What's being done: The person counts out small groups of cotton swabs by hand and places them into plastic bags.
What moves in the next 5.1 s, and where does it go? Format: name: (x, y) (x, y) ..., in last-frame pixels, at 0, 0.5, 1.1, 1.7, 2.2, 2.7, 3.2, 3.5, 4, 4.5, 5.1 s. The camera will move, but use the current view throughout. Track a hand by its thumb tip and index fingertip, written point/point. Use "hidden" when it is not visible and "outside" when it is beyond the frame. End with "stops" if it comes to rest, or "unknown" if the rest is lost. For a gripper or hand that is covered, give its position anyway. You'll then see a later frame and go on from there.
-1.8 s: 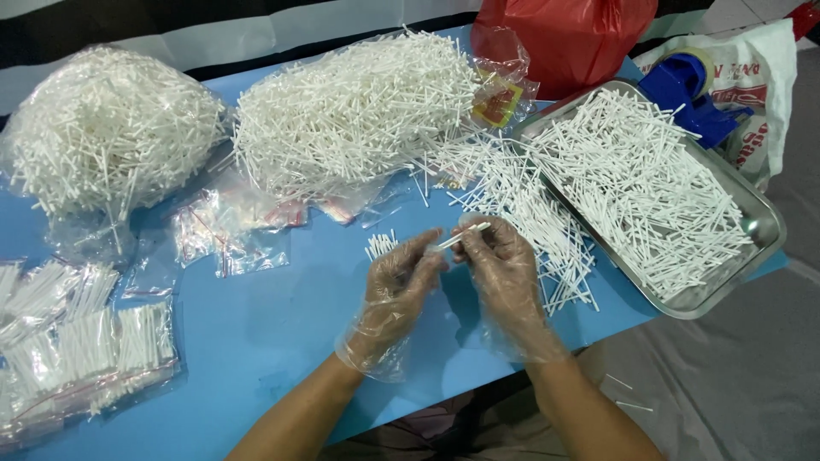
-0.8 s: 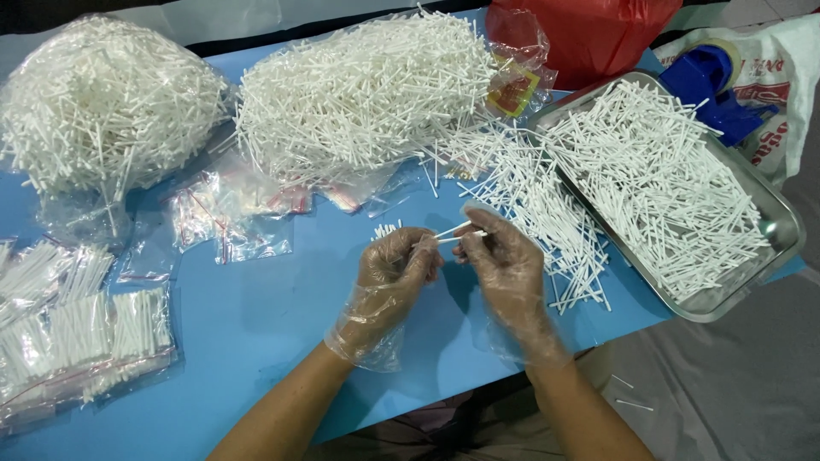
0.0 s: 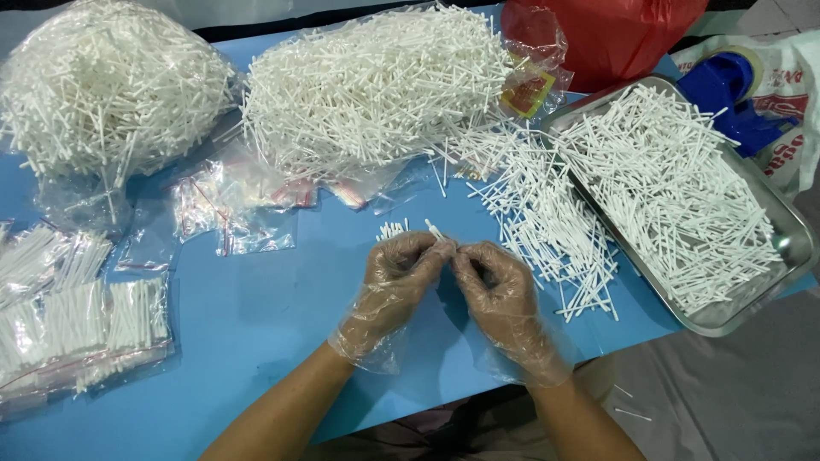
small bunch of cotton swabs: (439, 237) (435, 237) (409, 229) (431, 239) (427, 237) (427, 237) (419, 227) (427, 233) stops
left hand: (451, 246)/(451, 260) (443, 244)/(443, 261) (411, 226)/(415, 239) (438, 244)/(435, 257) (435, 240)/(431, 253) (436, 238)/(434, 255) (427, 231)/(423, 248) (432, 238)/(430, 250) stops
right hand: (459, 255)/(453, 267) (447, 266)/(446, 273) (439, 269)/(445, 268) (446, 267)/(448, 274) (438, 272)/(443, 275) (441, 268)/(443, 271) (482, 260)/(483, 259) (530, 269)/(540, 263) (524, 262)/(546, 259) (542, 259)/(551, 258) (553, 250)/(558, 238)

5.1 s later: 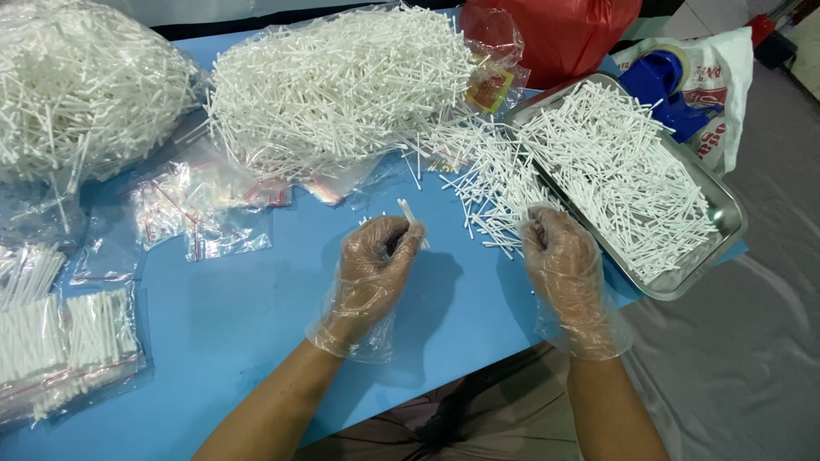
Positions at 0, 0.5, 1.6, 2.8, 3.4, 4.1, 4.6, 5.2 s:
small bunch of cotton swabs: (413, 223) (428, 237) (431, 235) (444, 249) (438, 240) (432, 240) (440, 248) (447, 252)
single cotton swab: hidden (539, 216) (478, 252) (452, 245) (445, 233) (440, 234) (450, 240) hidden
single cotton swab: hidden (483, 254) (483, 254) (483, 254) (483, 254) (462, 251) (460, 258) (448, 237)
left hand: (415, 227)/(417, 241) (434, 245)/(435, 256) (437, 239)/(441, 251) (449, 267)/(463, 266) (442, 254)/(450, 257) (440, 250)/(446, 256) (446, 256)/(452, 261) (450, 262)/(455, 268)
right hand: (527, 227)/(531, 215) (528, 219)/(523, 222) (482, 255)/(487, 253) (447, 249)/(446, 260) (480, 284)/(496, 271) (482, 261)/(486, 260) (481, 263)/(475, 268) (461, 243)/(458, 260)

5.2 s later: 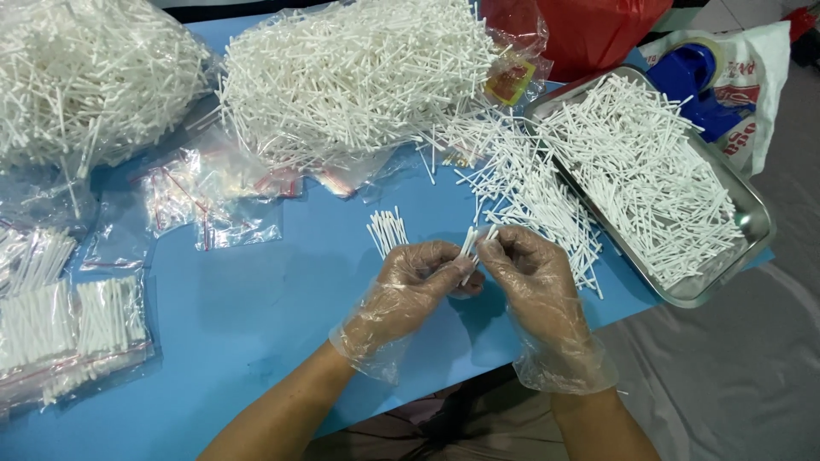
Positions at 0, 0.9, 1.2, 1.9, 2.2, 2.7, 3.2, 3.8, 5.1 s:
small bunch of cotton swabs: (469, 251) (468, 245) (449, 234) (415, 224) (405, 234) hidden hidden hidden hidden
bundle of aligned cotton swabs: (388, 234) (388, 234) (388, 234) (388, 234) (388, 234) (391, 236) (387, 251) stops
small clear zip bag: hidden hidden hidden hidden hidden hidden hidden (173, 199) (162, 181)
left hand: (472, 262)/(477, 269) (474, 257)/(481, 264) (459, 247)/(465, 255) (344, 231)/(347, 243) (353, 241)/(359, 252) (365, 242)/(361, 266) (356, 235)/(354, 252) (212, 199)/(156, 173) (130, 137)/(136, 137)
right hand: (485, 242)/(480, 260) (467, 245)/(467, 269) (439, 232)/(446, 252) (409, 218)/(415, 229) (403, 216)/(409, 231) (407, 225)/(402, 231) (407, 213)/(410, 224) (406, 219)/(408, 219) (401, 217)/(406, 218)

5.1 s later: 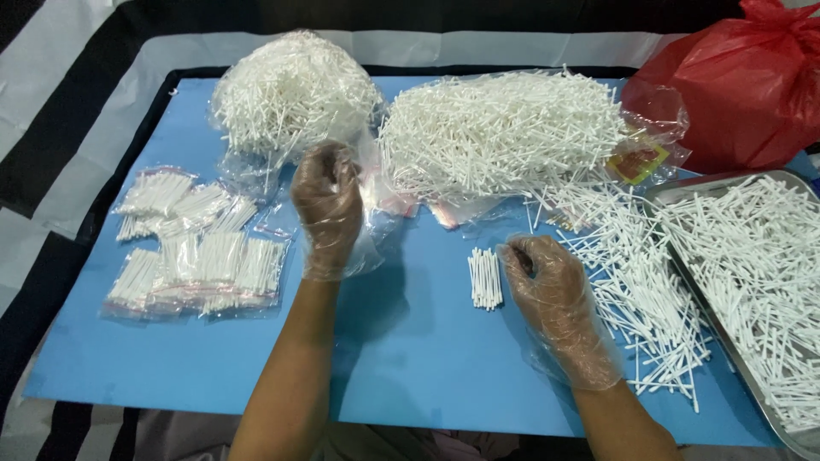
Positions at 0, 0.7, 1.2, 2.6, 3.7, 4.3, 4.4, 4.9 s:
small clear zip bag: (352, 179) (457, 212) (446, 224) (452, 206) (442, 226) (441, 220) stops
left hand: (346, 149)/(349, 149) (466, 217)/(456, 172) (432, 214)/(446, 174) (439, 192)/(444, 189) (421, 191)/(448, 170) (407, 175)/(451, 177) (412, 177)/(454, 181) (414, 181)/(454, 200)
right hand: (505, 250)/(509, 253) (471, 215)/(470, 231) (454, 232)/(454, 255) (484, 222)/(476, 231) (457, 247)/(448, 264) (458, 240)/(453, 231) (457, 240)/(452, 231) (451, 242)/(448, 238)

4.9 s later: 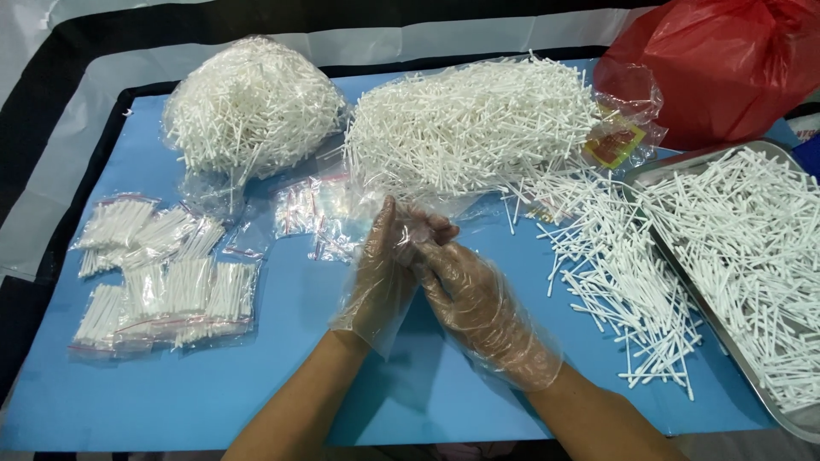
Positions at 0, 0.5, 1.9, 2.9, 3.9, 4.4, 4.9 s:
bundle of aligned cotton swabs: hidden hidden (467, 278) (453, 271) (432, 266) stops
left hand: (377, 195)/(421, 212) (396, 215)/(424, 204) (401, 201)/(427, 191) (390, 205)/(428, 203) (395, 257)/(418, 209) (387, 260)/(399, 209) (385, 254)/(414, 215)
right hand: (418, 261)/(415, 256) (422, 270)/(431, 278) (467, 292)/(486, 296) (464, 282)/(468, 298) (448, 272)/(443, 264) (450, 265)/(443, 255) (444, 268)/(442, 262)

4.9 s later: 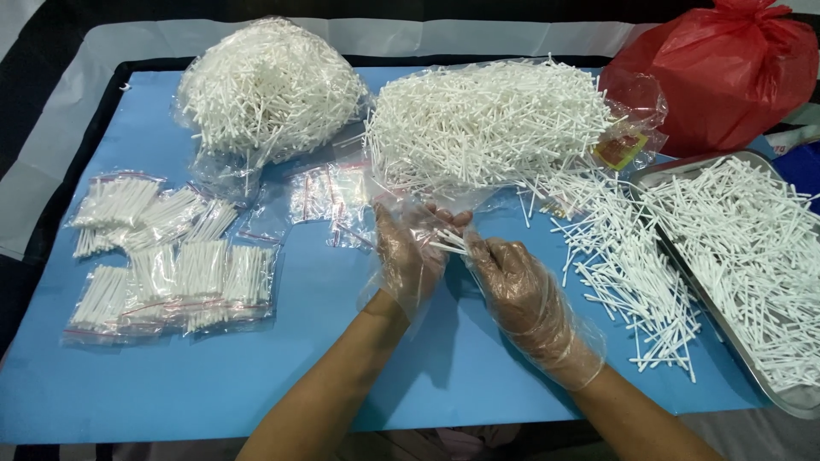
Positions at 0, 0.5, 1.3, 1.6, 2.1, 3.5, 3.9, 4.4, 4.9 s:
small clear zip bag: (422, 225) (418, 219) (437, 222) (440, 223) (434, 222) (443, 229) stops
left hand: (402, 235)/(427, 200) (366, 202)/(424, 196) (438, 219)/(427, 192) (439, 213)/(431, 192) (432, 211)/(425, 190) (454, 207)/(445, 191) (456, 196)/(461, 199) (461, 210)/(468, 199) (455, 213)/(466, 201)
right hand: (472, 246)/(471, 241) (473, 239)/(468, 233) (458, 252)/(449, 239) (465, 254)/(464, 238) (463, 256)/(469, 236) (452, 258)/(483, 251) (463, 260)/(473, 255) (446, 269)/(481, 257) (453, 264)/(486, 260)

